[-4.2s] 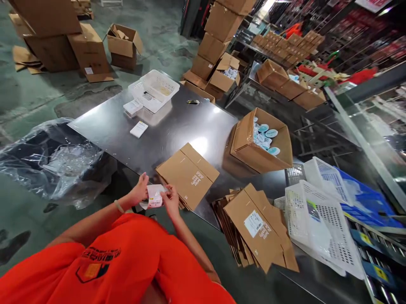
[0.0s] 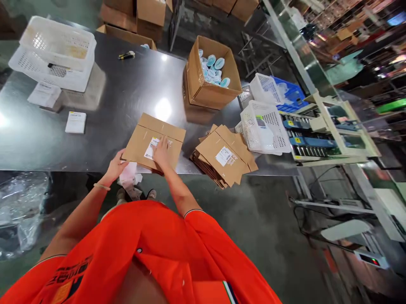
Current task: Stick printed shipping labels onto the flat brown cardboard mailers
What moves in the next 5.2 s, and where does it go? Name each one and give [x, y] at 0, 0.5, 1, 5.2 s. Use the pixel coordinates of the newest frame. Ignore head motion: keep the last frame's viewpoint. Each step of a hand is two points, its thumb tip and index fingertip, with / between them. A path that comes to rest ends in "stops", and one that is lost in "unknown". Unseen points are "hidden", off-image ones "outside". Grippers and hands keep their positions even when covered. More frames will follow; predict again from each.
strip of shipping labels: hidden [144, 172] [144, 168] [127, 170]
flat brown cardboard mailer: [155, 142] [200, 144] [225, 158] [225, 158]
right hand: [154, 148]/[161, 140] [210, 160]/[210, 160] [142, 177]/[147, 174] [173, 155]/[177, 153]

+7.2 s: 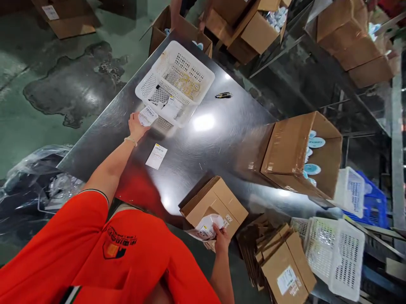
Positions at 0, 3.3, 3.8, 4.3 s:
loose stack of printed labels: [148, 116] [126, 125] [125, 129] [124, 134]
left hand: [148, 129]/[140, 114] [130, 133]/[117, 119] unknown

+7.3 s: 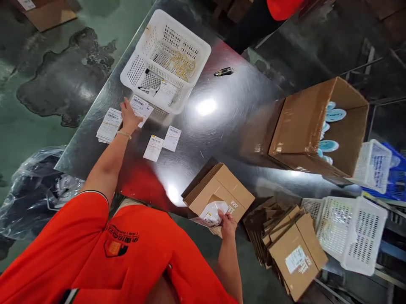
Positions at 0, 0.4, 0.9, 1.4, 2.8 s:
small stack of yellow-marked labels: [153, 148] [153, 148] [153, 148] [153, 148] [173, 139]
left hand: [143, 120]/[128, 97] [123, 119]/[103, 97] [146, 122]/[136, 105] [153, 127]/[143, 120] [166, 132]/[155, 118]

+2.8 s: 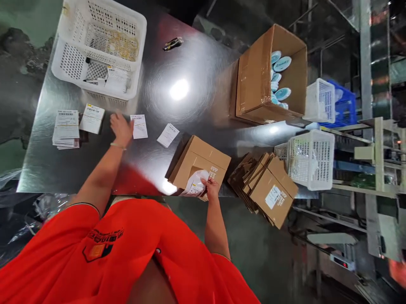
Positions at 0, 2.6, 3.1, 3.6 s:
strip of shipping labels: [195, 183] [170, 197] [181, 202] [194, 208]
flat brown cardboard mailer: [202, 167] [202, 167] [205, 165] [293, 211]
small stack of yellow-marked labels: [139, 127] [112, 133] stops
left hand: [131, 122]/[115, 111] [177, 187]/[175, 180] unknown
right hand: [199, 178]/[205, 180] [205, 169]/[210, 163] [221, 182]/[225, 175] [273, 206]/[269, 205]

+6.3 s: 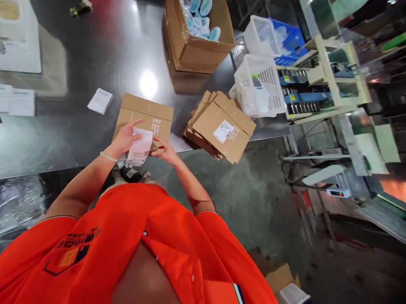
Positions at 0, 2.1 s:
strip of shipping labels: [140, 147] [119, 158]
left hand: [142, 140]/[141, 126] [119, 148]/[119, 137]
right hand: [159, 144]/[163, 139] [167, 136]/[172, 131]

